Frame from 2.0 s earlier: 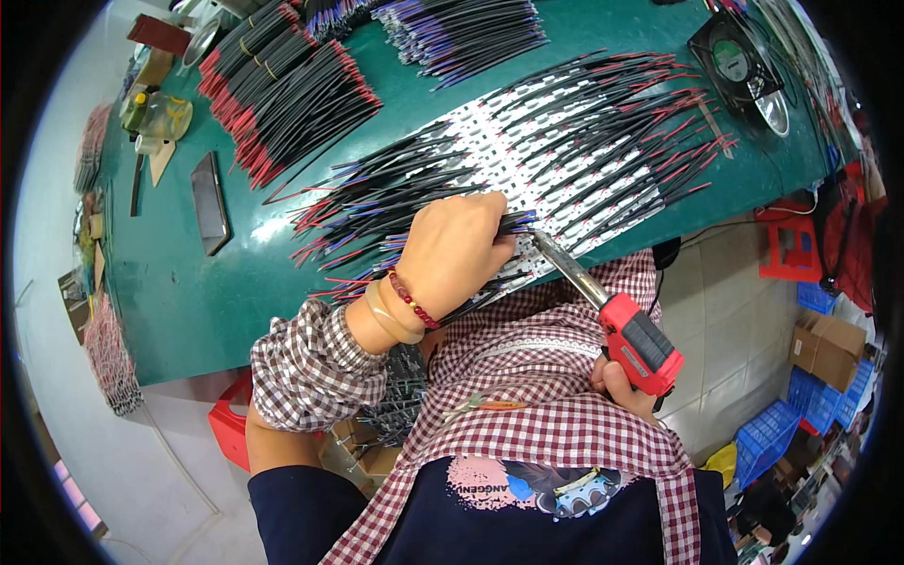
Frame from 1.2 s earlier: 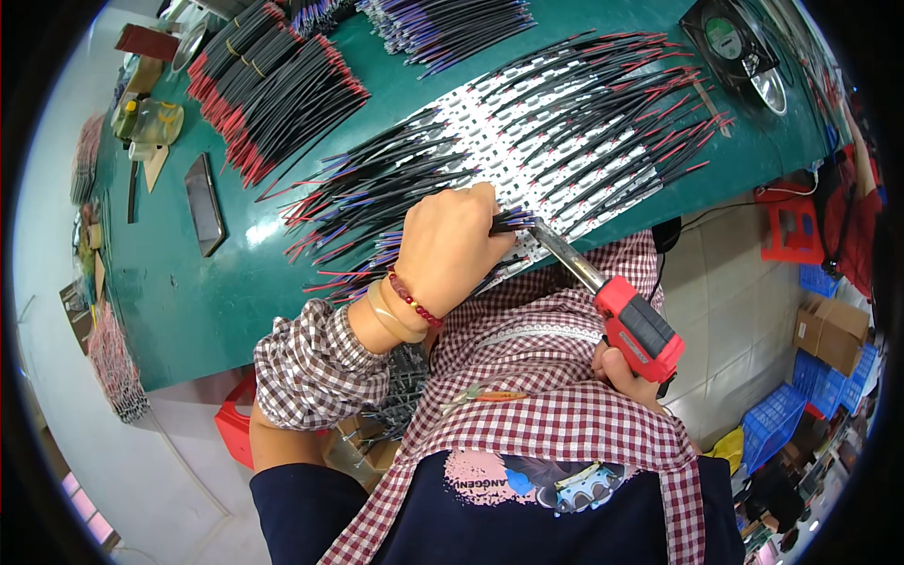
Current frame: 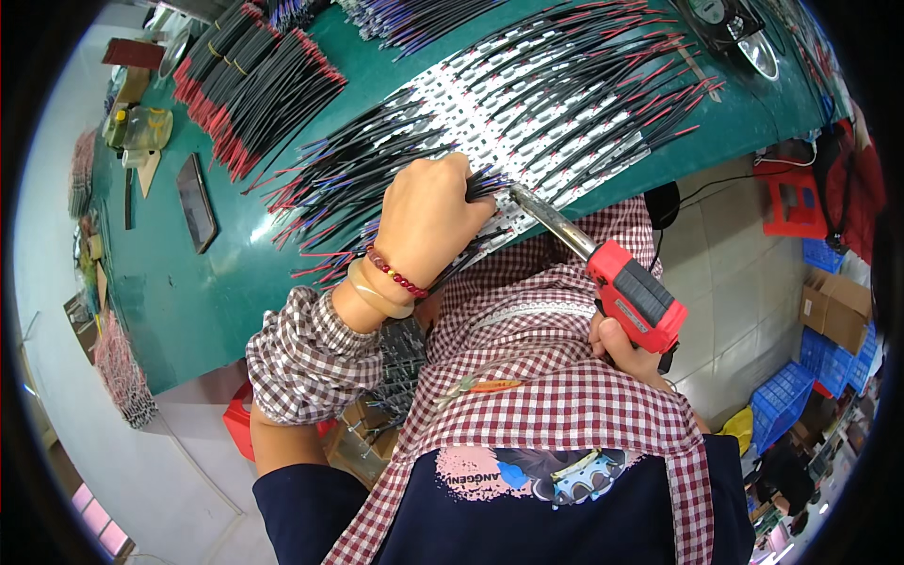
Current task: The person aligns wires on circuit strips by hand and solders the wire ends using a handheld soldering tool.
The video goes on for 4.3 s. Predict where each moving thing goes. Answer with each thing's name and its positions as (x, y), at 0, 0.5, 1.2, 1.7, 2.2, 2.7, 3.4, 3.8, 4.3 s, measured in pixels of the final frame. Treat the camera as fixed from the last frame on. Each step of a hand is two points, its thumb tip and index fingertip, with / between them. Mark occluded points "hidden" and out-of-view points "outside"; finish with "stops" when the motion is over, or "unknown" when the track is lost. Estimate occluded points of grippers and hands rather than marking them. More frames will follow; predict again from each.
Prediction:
red soldering gun: (631, 294) (625, 294) (632, 294) (630, 290) (633, 290) (629, 287) (636, 284) (630, 282) (640, 269)
handful of purple-tipped black wires: (482, 184) (480, 179) (483, 184) (491, 187) (491, 189) (488, 193) (487, 190) (487, 191) (462, 203)
left hand: (480, 194)/(454, 190) (479, 193)/(458, 186) (483, 195)/(462, 188) (485, 199)/(465, 191) (487, 200)/(470, 191) (486, 203)/(468, 191) (487, 201)/(467, 189) (486, 202)/(462, 192) (476, 218)/(455, 202)
right hand: (596, 325)/(596, 328) (589, 332)/(591, 315) (596, 328)/(598, 323) (596, 324)/(596, 321) (604, 320)/(600, 319) (600, 318)/(600, 322) (606, 313)/(602, 320) (601, 315)/(599, 309) (612, 302)/(613, 296)

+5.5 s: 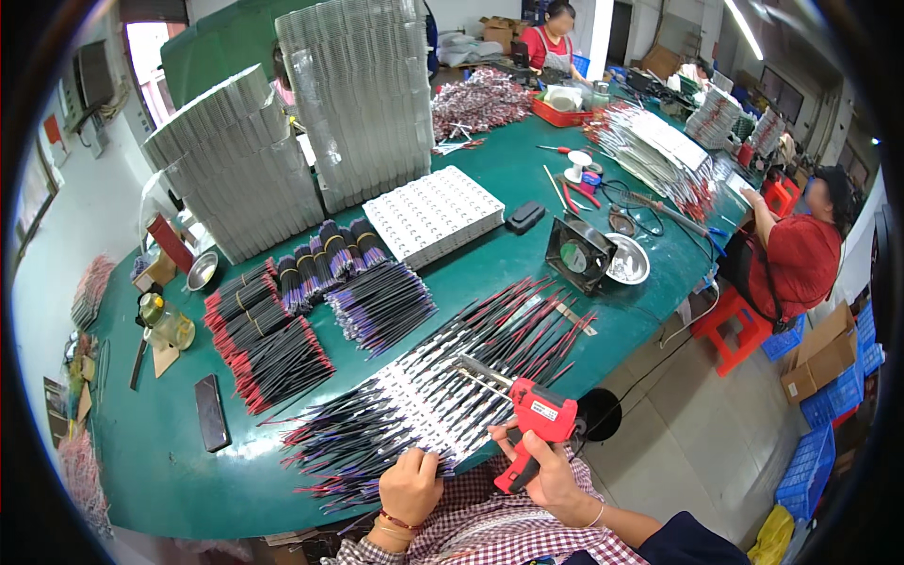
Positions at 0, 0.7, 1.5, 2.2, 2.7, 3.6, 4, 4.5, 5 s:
red soldering gun: (538, 410) (582, 427) (557, 469) (555, 481) (561, 490) (563, 487) (559, 487) stops
handful of purple-tipped black wires: (441, 469) (424, 444) (426, 439) (432, 435) (434, 433) (434, 433) (437, 435) stops
left hand: (435, 473)/(435, 460) (427, 449)/(416, 444) (426, 447)/(416, 439) (429, 444)/(421, 438) (428, 442)/(421, 439) (428, 442)/(420, 439) (433, 447)/(419, 441) stops
right hand: (526, 434)/(515, 422) (572, 453)/(560, 438) (543, 497)/(542, 502) (537, 510)/(534, 500) (539, 525)/(540, 512) (539, 516)/(539, 511) (537, 516)/(537, 513) stops

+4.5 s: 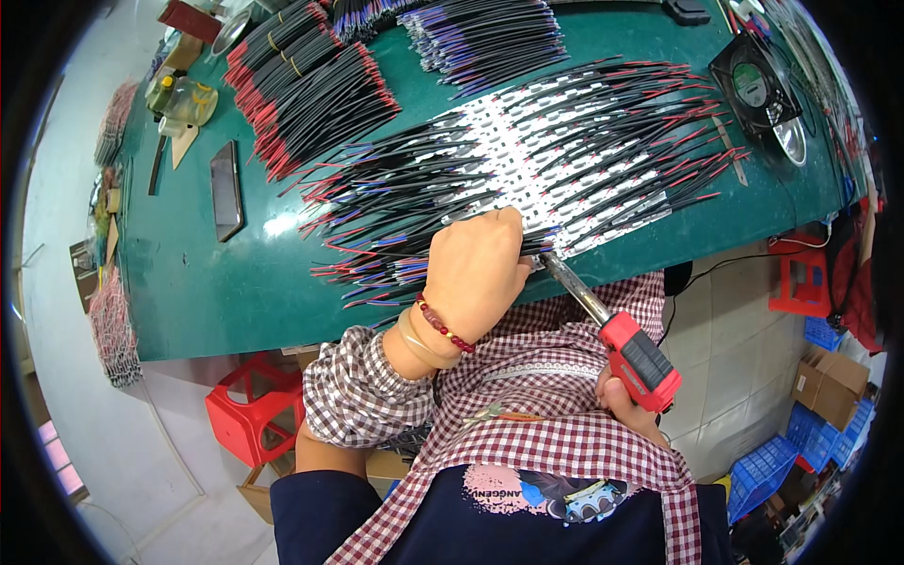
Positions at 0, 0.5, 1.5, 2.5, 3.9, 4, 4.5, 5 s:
red soldering gun: (636, 359) (639, 355) (678, 361) (644, 370) (651, 371) (648, 369) (676, 369) (748, 330)
handful of purple-tipped black wires: (531, 242) (531, 244) (509, 246) (534, 248) (542, 253) (542, 254) (543, 260) (430, 155)
left hand: (521, 259)/(503, 242) (521, 259)/(505, 247) (511, 253)/(509, 240) (523, 258)/(516, 248) (526, 263)/(514, 253) (527, 264)/(516, 254) (524, 270)/(514, 258) (427, 172)/(427, 155)
right hand: (600, 380)/(605, 391) (603, 380)/(604, 392) (646, 388)/(642, 352) (605, 395)/(604, 393) (615, 394)/(610, 401) (615, 395)/(610, 402) (639, 395)/(631, 369) (726, 349)/(715, 319)

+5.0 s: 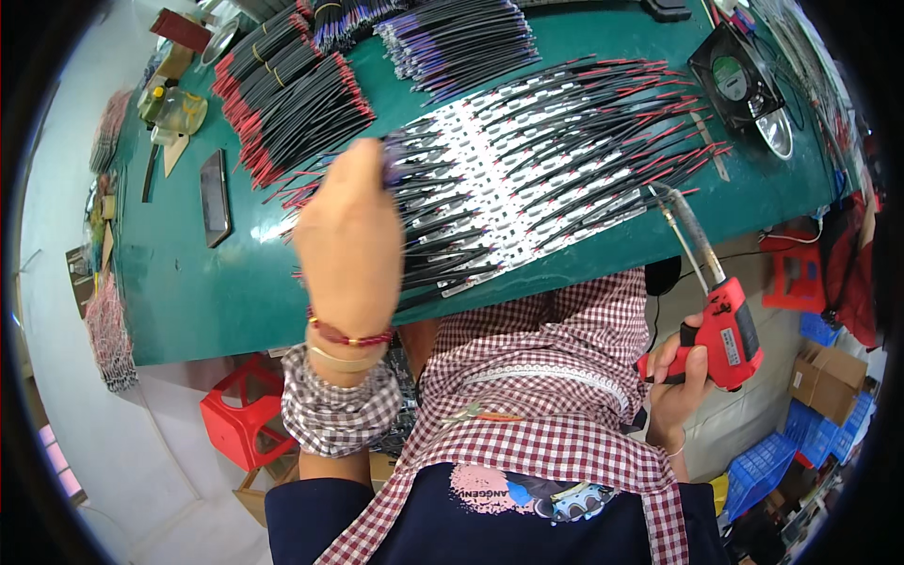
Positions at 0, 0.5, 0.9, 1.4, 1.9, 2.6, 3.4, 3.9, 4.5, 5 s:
red soldering gun: (729, 328) (787, 327) (800, 335) (802, 249) (625, 155) (791, 190) hidden hidden (774, 181) (793, 190)
handful of purple-tipped black wires: (390, 164) (530, 192) (446, 219) (509, 163) (476, 173) (422, 171) (420, 164) (485, 85) (422, 159) (482, 98)
left hand: (388, 180)/(386, 164) (528, 199)/(514, 140) (524, 178)/(518, 156) (516, 171)/(509, 121) (455, 174)/(438, 149) (506, 132)/(489, 108) (490, 106)/(484, 91) (486, 97)/(478, 81) (500, 115)/(491, 96) (483, 105)/(474, 84)
right hand: (705, 348)/(694, 317) (767, 339)/(755, 301) (782, 345)/(770, 303) (789, 274)/(762, 217) (600, 184)/(564, 151) (775, 205)/(758, 162) unknown

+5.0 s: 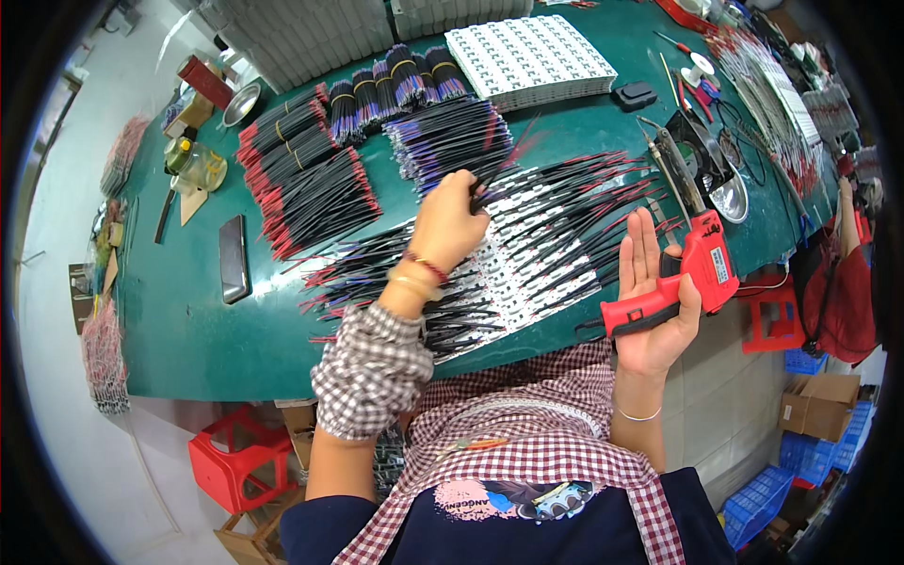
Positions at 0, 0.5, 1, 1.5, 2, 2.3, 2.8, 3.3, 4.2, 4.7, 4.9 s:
red soldering gun: (708, 258) (470, 200) (689, 218) (652, 230) (615, 217) (588, 254) (580, 262) (550, 268) (545, 292) (541, 294) (538, 298)
handful of purple-tipped black wires: (476, 199) (311, 269) (424, 223) (449, 184) (452, 215) (430, 236) (400, 232) (413, 249) (423, 245) stops
white circuit strip panel with attached wires: (501, 261) (501, 261) (501, 261) (501, 261) (493, 257) (472, 280) (460, 295) stops
left hand: (476, 205)/(471, 187) (324, 267)/(317, 265) (486, 195)/(481, 185) (449, 187)/(445, 184) (452, 220)/(447, 209) (427, 239)/(427, 226) (406, 232)/(400, 224) (422, 245)/(412, 241) stops
right hand: (688, 275)/(675, 245) (450, 221)/(438, 211) (666, 226)/(656, 201) (638, 254)/(623, 238) (607, 241)/(588, 238) (576, 277)/(558, 276) (562, 290)/(552, 281) (527, 300)/(527, 329) (519, 323)/(523, 322) (519, 319)/(518, 345) (514, 325)/(515, 347)

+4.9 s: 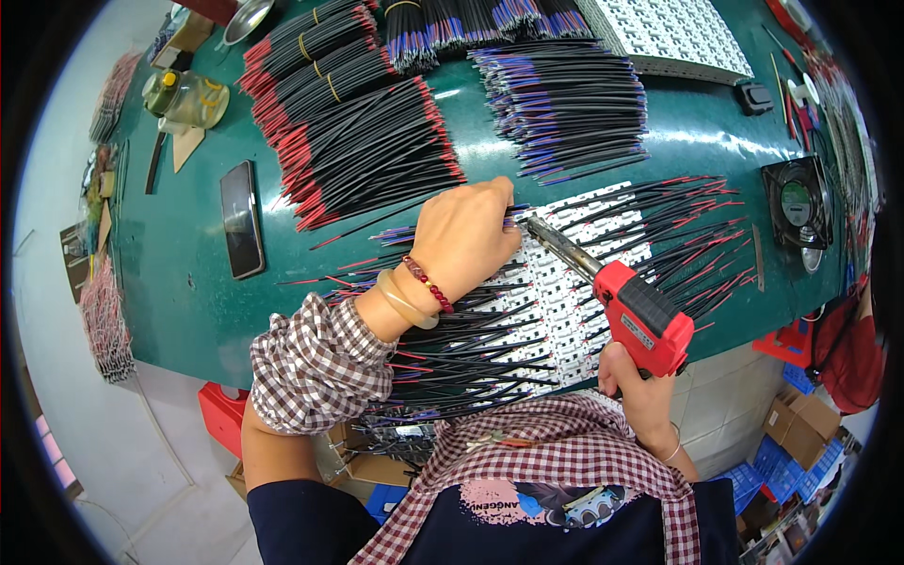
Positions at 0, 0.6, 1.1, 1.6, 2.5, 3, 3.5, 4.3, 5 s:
red soldering gun: (640, 315) (650, 317) (646, 320) (650, 317) (691, 333) (672, 336) (648, 334) (639, 341) (652, 341)
handful of purple-tipped black wires: (510, 216) (511, 222) (517, 228) (518, 231) (498, 225) (501, 234) (510, 232) (525, 229) (526, 229)
left hand: (505, 220)/(497, 211) (506, 222)/(497, 212) (508, 230)/(502, 216) (509, 229)/(505, 218) (501, 233)/(496, 220) (504, 237)/(491, 227) (515, 235)/(506, 227) stops
right hand: (610, 343)/(605, 365) (617, 351)/(613, 330) (613, 350)/(610, 349) (619, 349)/(615, 334) (656, 363)/(648, 337) (639, 367)/(634, 343) (615, 362)/(612, 362) (610, 364)/(602, 387) (611, 370)/(610, 353)

